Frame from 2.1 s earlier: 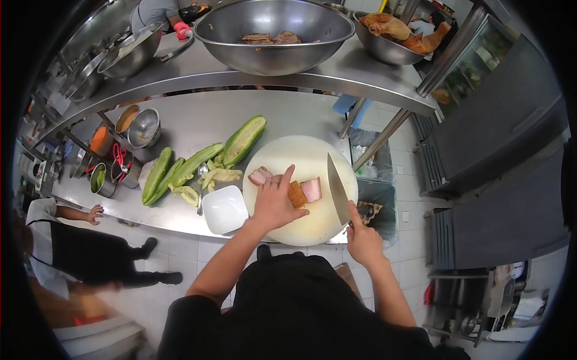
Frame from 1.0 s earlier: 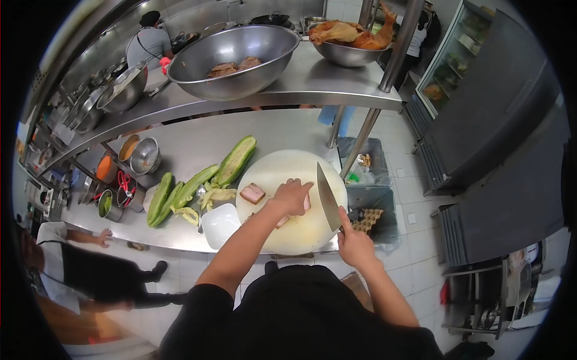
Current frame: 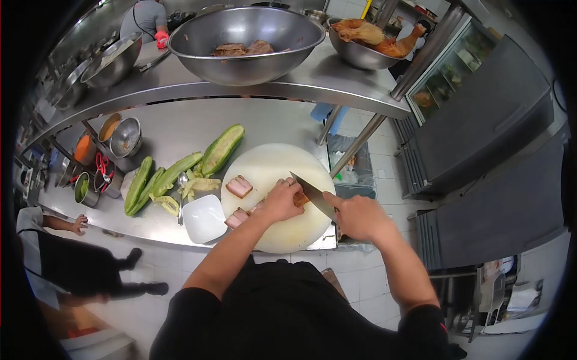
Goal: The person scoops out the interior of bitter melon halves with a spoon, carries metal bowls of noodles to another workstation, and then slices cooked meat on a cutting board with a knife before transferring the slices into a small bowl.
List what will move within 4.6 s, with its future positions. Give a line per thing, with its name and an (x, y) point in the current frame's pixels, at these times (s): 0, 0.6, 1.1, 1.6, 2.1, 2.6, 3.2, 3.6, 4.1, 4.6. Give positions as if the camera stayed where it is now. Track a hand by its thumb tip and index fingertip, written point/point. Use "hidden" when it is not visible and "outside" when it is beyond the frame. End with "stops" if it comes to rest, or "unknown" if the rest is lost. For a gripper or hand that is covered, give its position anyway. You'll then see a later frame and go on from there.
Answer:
large kitchen knife: (316, 197) (301, 176) (305, 170) (302, 177) (318, 187) (299, 208) (307, 187) (295, 207) stops
pork belly piece with golden skin: (301, 198) (297, 196) (298, 196) (298, 196) (302, 194) (309, 188) stops
pink pork belly piece: (258, 208) (258, 208) (258, 208) (258, 208) (258, 208) (269, 212) (294, 209) (294, 211) (291, 214) (293, 215)
left hand: (299, 208)/(299, 194) (291, 208)/(290, 192) (288, 210)/(284, 191) (295, 209)/(289, 192) (299, 209)/(293, 191) (271, 222)/(265, 199) (289, 222)/(284, 207) (288, 222)/(284, 209) (284, 223)/(279, 210) (289, 220)/(285, 213)
right hand: (346, 215)/(328, 192) (322, 223)/(318, 197) (325, 216)/(323, 184) (327, 218)/(320, 193) (339, 217)/(333, 192) (320, 239)/(322, 216) (321, 235)/(327, 224) (314, 238)/(319, 231) stops

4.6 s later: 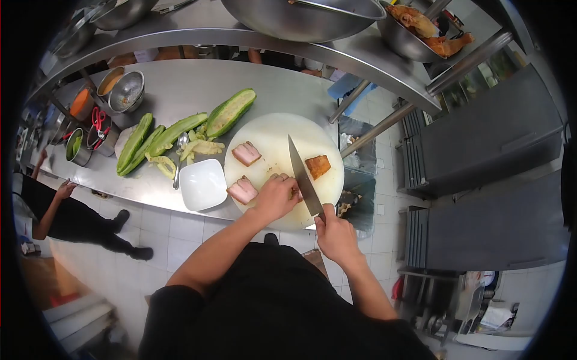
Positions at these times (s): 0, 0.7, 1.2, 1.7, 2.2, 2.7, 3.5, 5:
large kitchen knife: (305, 181) (326, 192) (326, 195) (309, 184) (314, 182) (303, 191) (296, 187) (287, 193)
pink pork belly piece: (298, 192) (304, 186) (302, 186) (304, 187) (300, 189) (312, 186) stops
pink pork belly piece: (243, 190) (243, 190) (243, 190) (243, 190) (243, 190) (249, 192) (286, 194) (289, 193)
left hand: (296, 196)/(294, 188) (302, 197)/(303, 174) (303, 198)/(303, 171) (297, 202)/(294, 183) (296, 199)/(296, 178) (255, 202)/(263, 173) (283, 207)/(280, 189) (281, 209)/(279, 192)
right hand: (318, 220)/(326, 214) (339, 227)/(345, 223) (339, 229)/(345, 223) (321, 221)/(327, 216) (324, 224)/(330, 216) (319, 231)/(325, 223) (313, 223)/(320, 218) (304, 229)/(312, 223)

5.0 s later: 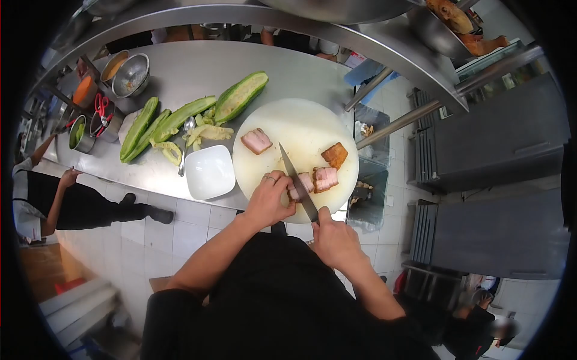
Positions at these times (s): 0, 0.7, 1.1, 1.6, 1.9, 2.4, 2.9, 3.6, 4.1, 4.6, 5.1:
large kitchen knife: (299, 186) (300, 163) (268, 176) (262, 158) (257, 173) (253, 173) (284, 128) (305, 96) (302, 97) (315, 99) hidden
pork belly piece with golden skin: (334, 155) (334, 155) (334, 155) (334, 155) (334, 155) (334, 155) (334, 155) (334, 155) (334, 155) (343, 153) (329, 177)
pink pork belly piece: (257, 141) (263, 162) (264, 179) (262, 178) (261, 179) (262, 177) stops
left hand: (291, 203)/(290, 185) (258, 174)/(262, 154) (262, 189)/(260, 168) (257, 187)/(258, 167) (255, 188)/(255, 170) (252, 189)/(249, 171) (252, 191)/(248, 167) (225, 226)/(211, 210) (269, 193)/(259, 167) (342, 170)/(335, 143) (327, 193)/(321, 166)
right hand: (316, 226)/(323, 220) (309, 212)/(316, 204) (294, 217)/(304, 210) (285, 203)/(293, 190) (285, 209)/(295, 201) (285, 213)/(294, 205) (306, 182)/(315, 168) (329, 97)/(337, 102) (328, 100)/(331, 102) (352, 159)/(344, 143) (343, 190)/(338, 167)

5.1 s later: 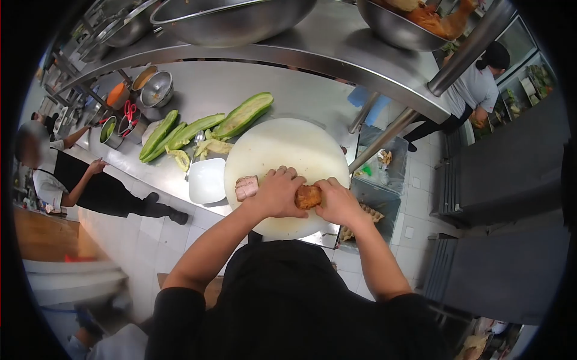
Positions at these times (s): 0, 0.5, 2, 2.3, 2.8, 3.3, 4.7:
pork belly piece with golden skin: (308, 195) (310, 190) (222, 187) (197, 178) (184, 184) (177, 182) (115, 173)
small white square bowl: (207, 181) (207, 181) (207, 181) (207, 181) (207, 181) (207, 181) (115, 181)
left hand: (302, 211)/(300, 184) (297, 205)/(298, 184) (234, 206)/(223, 178) (216, 196)/(205, 168) (201, 192)/(202, 182) (187, 183)/(186, 177) (121, 197)/(124, 195)
right hand: (321, 209)/(318, 186) (318, 201)/(316, 177) (252, 199)/(252, 174) (227, 190)/(226, 158) (210, 187)/(215, 180) (209, 189)/(214, 173) (243, 166)/(243, 148)

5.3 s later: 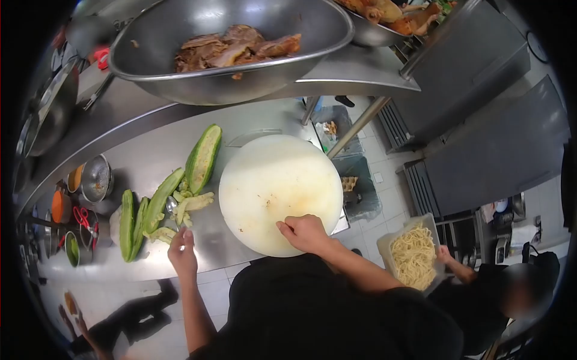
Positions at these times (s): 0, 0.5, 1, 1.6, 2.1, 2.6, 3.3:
large bitter melon half: (204, 158) (204, 158) (202, 159) (223, 167) stops
left hand: (188, 234)/(186, 233) (216, 210)/(198, 187) (193, 191)/(178, 169) (245, 342)/(253, 329) outside (156, 332)/(153, 316) (186, 342)/(181, 335)
right hand: (285, 228)/(282, 216) (285, 227)/(284, 213) (283, 221)/(284, 211) outside/(274, 352) outside outside outside/(264, 359)

